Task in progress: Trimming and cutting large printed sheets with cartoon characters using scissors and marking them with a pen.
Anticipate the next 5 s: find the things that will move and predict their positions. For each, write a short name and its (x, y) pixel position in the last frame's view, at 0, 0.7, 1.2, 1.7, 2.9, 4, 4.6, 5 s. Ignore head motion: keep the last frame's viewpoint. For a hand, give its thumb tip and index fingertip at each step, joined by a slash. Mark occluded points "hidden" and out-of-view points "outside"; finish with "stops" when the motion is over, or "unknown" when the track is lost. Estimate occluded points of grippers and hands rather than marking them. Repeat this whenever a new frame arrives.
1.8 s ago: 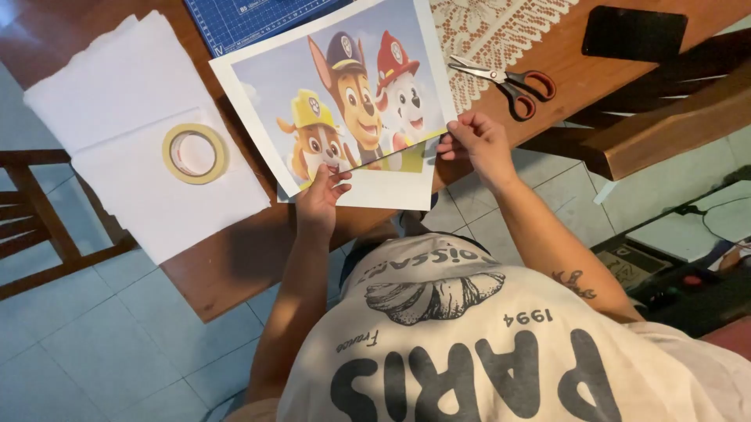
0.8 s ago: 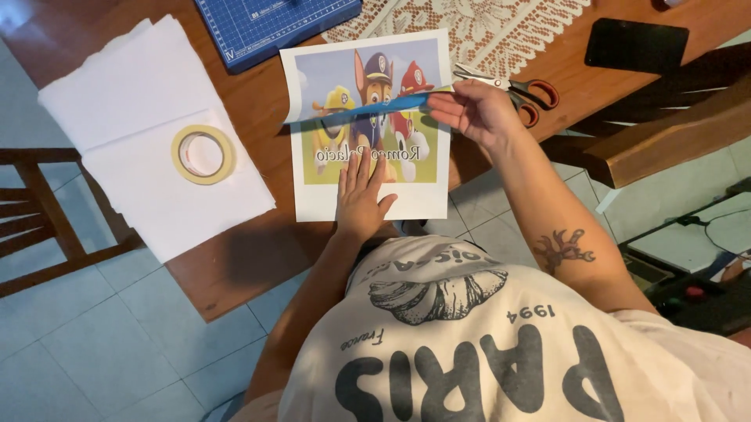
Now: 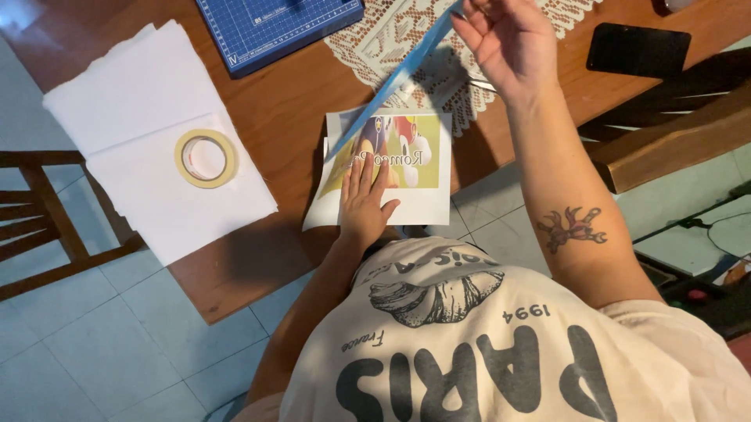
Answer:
printed sheet with cartoon puppies' heads: (397, 80) (489, 43) (434, 110) (406, 85) (363, 48) stops
left hand: (398, 200)/(385, 162) (397, 173)/(414, 149) (353, 176)/(396, 119) (350, 144)/(377, 128) (306, 114)/(312, 100) (326, 113)/(316, 88) stops
right hand: outside (591, 101)/(588, 74) (543, 194)/(545, 191) (498, 149)/(486, 137) (442, 102)/(447, 101) (444, 104)/(454, 105) stops

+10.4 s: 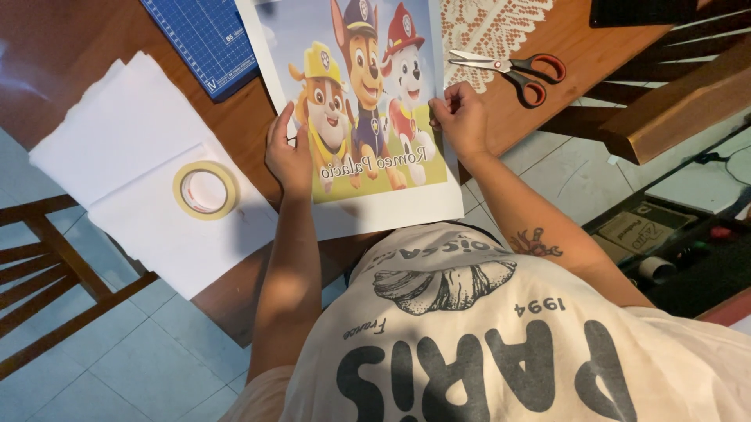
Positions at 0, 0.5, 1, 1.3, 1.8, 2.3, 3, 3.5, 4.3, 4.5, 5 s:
left hand: (303, 127)/(291, 105) (304, 127)/(291, 105) (305, 127)/(292, 106) (305, 127)/(291, 105) (304, 127)/(292, 105) (305, 127)/(292, 105) (379, 150)/(371, 122) (325, 160)/(303, 140) (336, 157)/(298, 132) (342, 151)/(302, 132) (327, 146)/(299, 118)
right hand: (433, 100)/(444, 98) (435, 99)/(445, 98) (433, 100)/(444, 98) (432, 101)/(445, 98) (443, 104)/(455, 98) (447, 103)/(457, 97) (396, 150)/(387, 124) (439, 142)/(441, 111) (425, 152)/(435, 110) (415, 144)/(437, 105) (406, 143)/(427, 93)

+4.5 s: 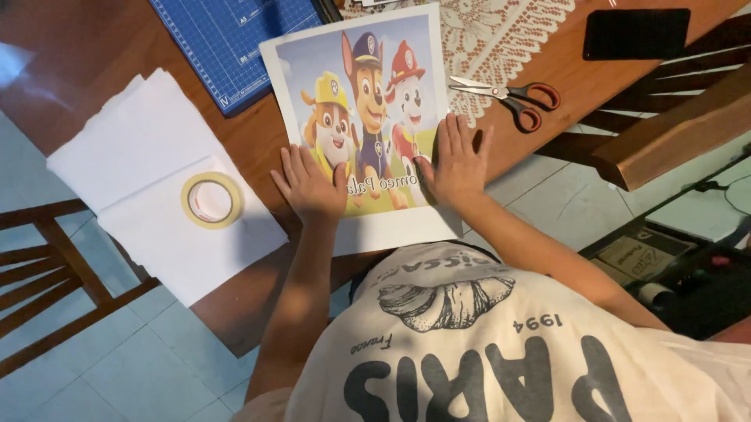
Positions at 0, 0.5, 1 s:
printed sheet with puppies' legs and mirrored name: (378, 195) (381, 198) (395, 207)
left hand: (344, 162)/(307, 143) (330, 157)/(305, 130) (328, 162)/(290, 146)
right hand: (415, 158)/(437, 122) (406, 157)/(427, 110) (421, 156)/(443, 115)

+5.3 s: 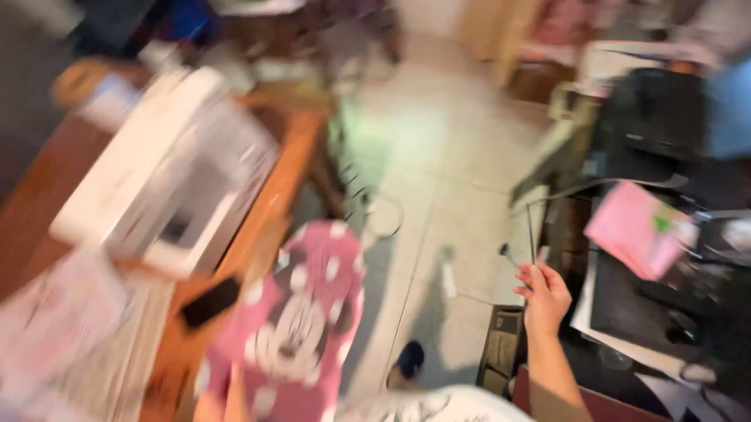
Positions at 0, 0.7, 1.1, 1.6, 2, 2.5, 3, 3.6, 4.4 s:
thin dark pen: (530, 237) outside outside outside outside outside outside hidden hidden
right hand: (536, 271)/(538, 268) outside outside outside outside outside outside outside outside

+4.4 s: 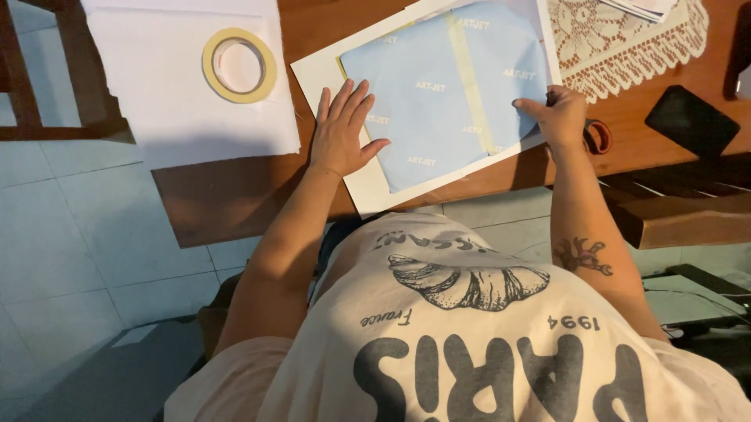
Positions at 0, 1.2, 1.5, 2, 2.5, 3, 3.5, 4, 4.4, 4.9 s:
left hand: (393, 141)/(375, 93) (384, 120)/(361, 82) (384, 121)/(357, 72) (386, 124)/(355, 71) (388, 131)/(354, 71) (389, 143)/(354, 72) (388, 142)/(354, 72) (388, 143)/(354, 72) (390, 145)/(355, 73) (395, 148)/(360, 76)
right hand: (518, 105)/(536, 104) (513, 100)/(559, 112) (514, 100)/(554, 111) (512, 100)/(549, 109) (511, 98)/(540, 105) (512, 93)/(555, 108) (513, 91)/(552, 108) (512, 93)/(551, 110) (509, 97)/(534, 79) (452, 103)/(464, 69)

